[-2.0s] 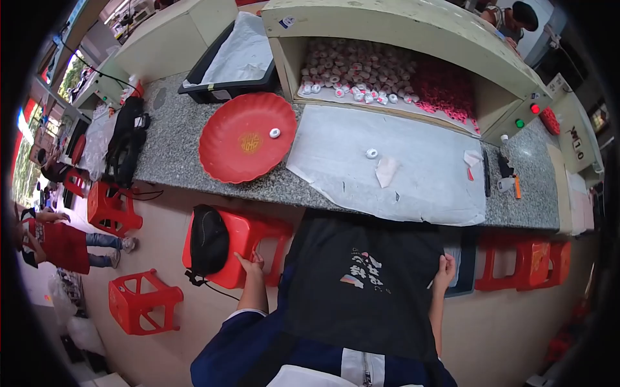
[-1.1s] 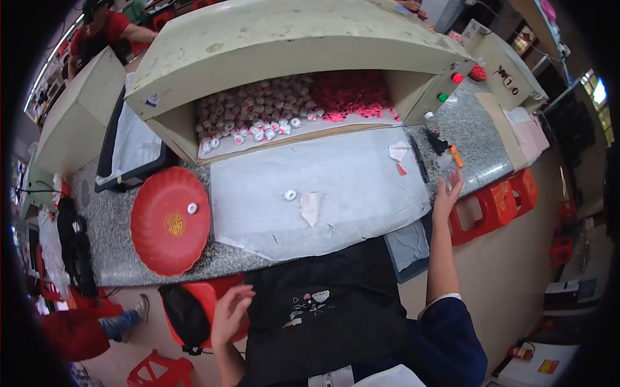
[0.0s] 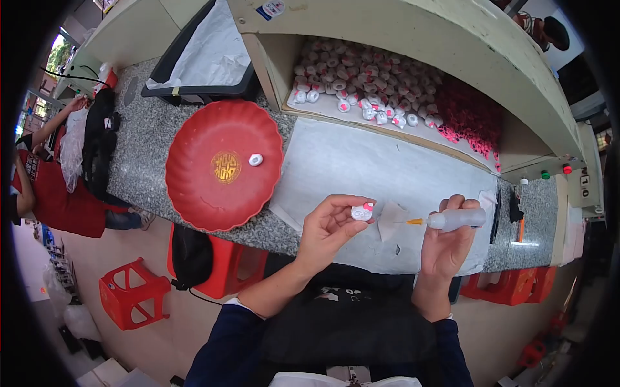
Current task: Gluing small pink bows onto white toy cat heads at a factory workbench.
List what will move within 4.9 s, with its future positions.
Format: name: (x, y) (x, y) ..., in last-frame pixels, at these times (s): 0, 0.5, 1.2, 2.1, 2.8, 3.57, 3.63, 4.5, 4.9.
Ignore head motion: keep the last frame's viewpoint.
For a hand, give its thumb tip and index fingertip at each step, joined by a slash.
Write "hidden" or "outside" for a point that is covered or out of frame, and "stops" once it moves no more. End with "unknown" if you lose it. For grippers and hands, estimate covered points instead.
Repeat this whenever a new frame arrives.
white toy cat head with pink bow: (362, 212) (388, 224) (380, 226) hidden (381, 232) (354, 208) (350, 204) (359, 212) (372, 217)
glue bottle with orange nozzle: (453, 220) (440, 266) (427, 266) (427, 269) (425, 269) (452, 222) (456, 208) (451, 175) (424, 237)
tiny pink toy sunglasses: hidden hidden hidden hidden hidden hidden hidden (432, 165) (394, 231)
left hand: (362, 224)/(363, 197) (386, 236)/(382, 212) (380, 239)/(375, 212) unknown
right hand: (465, 229)/(464, 207) (424, 281)/(455, 260) (406, 283)/(443, 262) (405, 284)/(442, 265) (401, 285)/(439, 265) (447, 233)/(462, 224) (452, 211)/(465, 204) (435, 169)/(435, 156) (399, 235)/(404, 229)

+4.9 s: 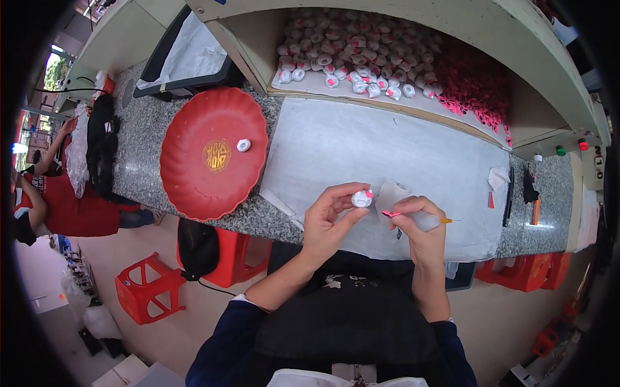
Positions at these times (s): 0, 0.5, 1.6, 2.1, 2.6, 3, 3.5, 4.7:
white toy cat head with pink bow: (362, 198) (369, 205) (374, 223) (375, 220) (368, 206) (360, 199) (377, 201) (355, 191)
glue bottle with orange nozzle: (423, 221) (412, 215) (405, 228) (406, 228) (415, 219) (440, 220) (500, 199) (405, 216)
tiny pink toy sunglasses: (389, 214) (371, 211) hidden hidden (372, 212) (362, 203) (380, 206) (359, 196)
small crumpled white tissue: (498, 178) (498, 178) (498, 178) (498, 178) (498, 178) (498, 178) (488, 182) (441, 196)
left hand: (363, 212)/(358, 187) (367, 215)/(367, 194) (368, 234)/(371, 215) (367, 232)/(371, 213) (362, 215)/(368, 196) (353, 204)/(357, 191) (372, 210)/(377, 191) (350, 199)/(355, 182)
right hand: (395, 218)/(400, 212) (380, 214)/(385, 210) (373, 233)/(374, 211) (374, 231)/(375, 208) (389, 217)/(390, 203) (422, 212)/(426, 213) (486, 184)/(490, 182) (398, 212)/(397, 200)

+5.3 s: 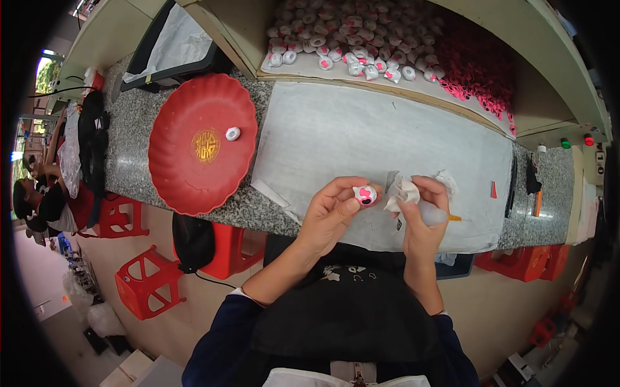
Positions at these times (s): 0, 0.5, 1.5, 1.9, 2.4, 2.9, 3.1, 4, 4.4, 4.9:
glue bottle with orange nozzle: (432, 214) (417, 222) (476, 192) stops
tiny pink toy sunglasses: (367, 200) (363, 196) (354, 193) (360, 195) stops
folded white tissue: (401, 193) (393, 201) (395, 174) stops
small red triangular scraper: (493, 191) (493, 191) (497, 198) (499, 200) (464, 200) (406, 199) (369, 198) (374, 206) stops
left hand: (356, 202)/(365, 182) (353, 198)/(357, 177) (354, 201)/(357, 172) (358, 203)/(361, 179) (360, 209)/(362, 185) (360, 208)/(359, 190) stops
right hand: (402, 200)/(407, 189) (392, 211)/(399, 197) (494, 199)/(497, 182) (495, 196)/(499, 187) (447, 223)/(452, 219) (369, 204)/(373, 200) stops

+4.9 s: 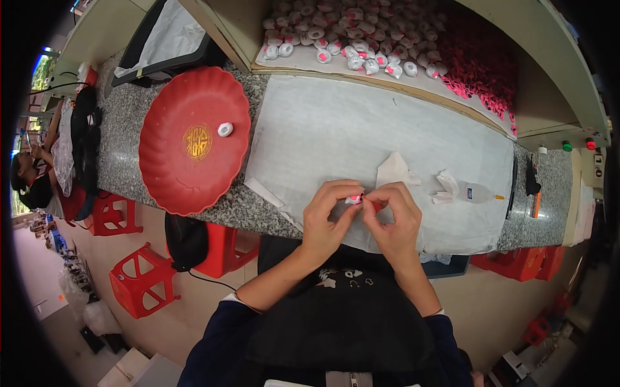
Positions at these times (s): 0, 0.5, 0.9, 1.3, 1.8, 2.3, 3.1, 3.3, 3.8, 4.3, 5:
white toy cat head with pink bow: (355, 198) (355, 198) (353, 195) (356, 199) (358, 201) (356, 202) (360, 198) (342, 197) (360, 195) (350, 194) (351, 201)
tiny pink toy sunglasses: (360, 198) (362, 198) (355, 199) (356, 201) (358, 204) (355, 205) (358, 203) (359, 202) (361, 199) (353, 197) (350, 205)
small red triangular scraper: (376, 206) (375, 208) (375, 211) (376, 214) (374, 215) (380, 214) (388, 214) (380, 211) stops
black pen-shaped craft knife: (512, 191) (512, 191) (512, 191) (512, 191) (512, 191) (512, 191) (512, 191) (512, 191) (514, 194) (476, 261) (426, 254)
left hand: (353, 206)/(357, 190) (357, 207)/(358, 188) (353, 206)/(358, 185) (355, 208)/(362, 191) (355, 211)/(364, 193) (356, 212)/(361, 193) (358, 197)/(366, 191) (343, 198)/(352, 187) (361, 206)/(368, 179) (354, 207)/(360, 179) (355, 212)/(366, 179)
right hand: (367, 203)/(371, 200) (370, 207)/(374, 204) (407, 213)/(410, 210) (375, 213)/(378, 208) (372, 210)/(373, 205) (376, 215)/(381, 212) (385, 213)/(388, 207) (399, 223)/(409, 210) (521, 185)/(532, 175) (472, 256)/(468, 242) (396, 230)/(408, 211)

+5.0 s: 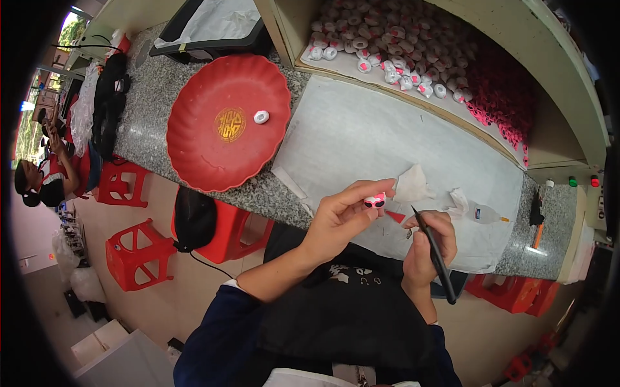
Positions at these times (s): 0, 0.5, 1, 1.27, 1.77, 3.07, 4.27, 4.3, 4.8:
white toy cat head with pink bow: (375, 200) (382, 206) (379, 206) (379, 207) (379, 209) (355, 194) (367, 188) stops
tiny pink toy sunglasses: (374, 204) (381, 209) (378, 209) (377, 211) (378, 213) (354, 197) (372, 192) stops
small red triangular scraper: (395, 217) (395, 217) (395, 217) (395, 217) (395, 217) (395, 217) (391, 201) (391, 202) (386, 205)
black pen-shaped craft knife: (436, 257) (410, 267) (408, 267) (409, 268) (408, 269) (518, 215) (522, 203) stops
left hand: (378, 211)/(391, 183) (382, 217)/(397, 187) (379, 219)/(395, 189) (378, 219)/(395, 188) (378, 221)/(395, 192) (359, 203)/(369, 180) (369, 202)/(374, 177) stops
right hand: (411, 234)/(424, 217) (384, 235)/(397, 231) (380, 235)/(391, 230) (379, 236)/(391, 232) (379, 238)/(390, 233) (514, 224)/(517, 236) (388, 205)/(392, 198) (387, 204)/(391, 197) (377, 201)/(384, 198)

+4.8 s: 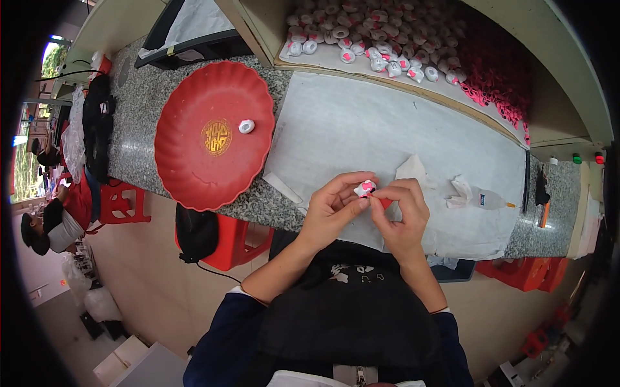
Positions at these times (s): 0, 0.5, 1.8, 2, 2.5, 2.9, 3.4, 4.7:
white toy cat head with pink bow: (365, 188) (366, 188) (228, 136) stops
glue bottle with orange nozzle: (489, 199) (489, 199) (489, 199) (491, 202) (487, 218) (493, 228) (455, 278) (450, 277)
white toy cat head with pink bow: (431, 74) (431, 74) (431, 74) (431, 74) (397, 137) (383, 202) (384, 207) (388, 213)
left hand: (367, 202)/(371, 175) (367, 202)/(371, 175) (311, 109)/(308, 104) (429, 86)/(427, 73) (406, 152)/(409, 127) (384, 216)/(388, 192) (380, 224)/(381, 186) (383, 231)/(386, 194)
right hand: (375, 198)/(382, 195) (374, 201)/(381, 198) (506, 220)/(533, 218) (480, 204)/(510, 192) (483, 223)/(501, 197) (499, 235)/(502, 215) (427, 302)/(471, 267) (416, 292)/(470, 275)

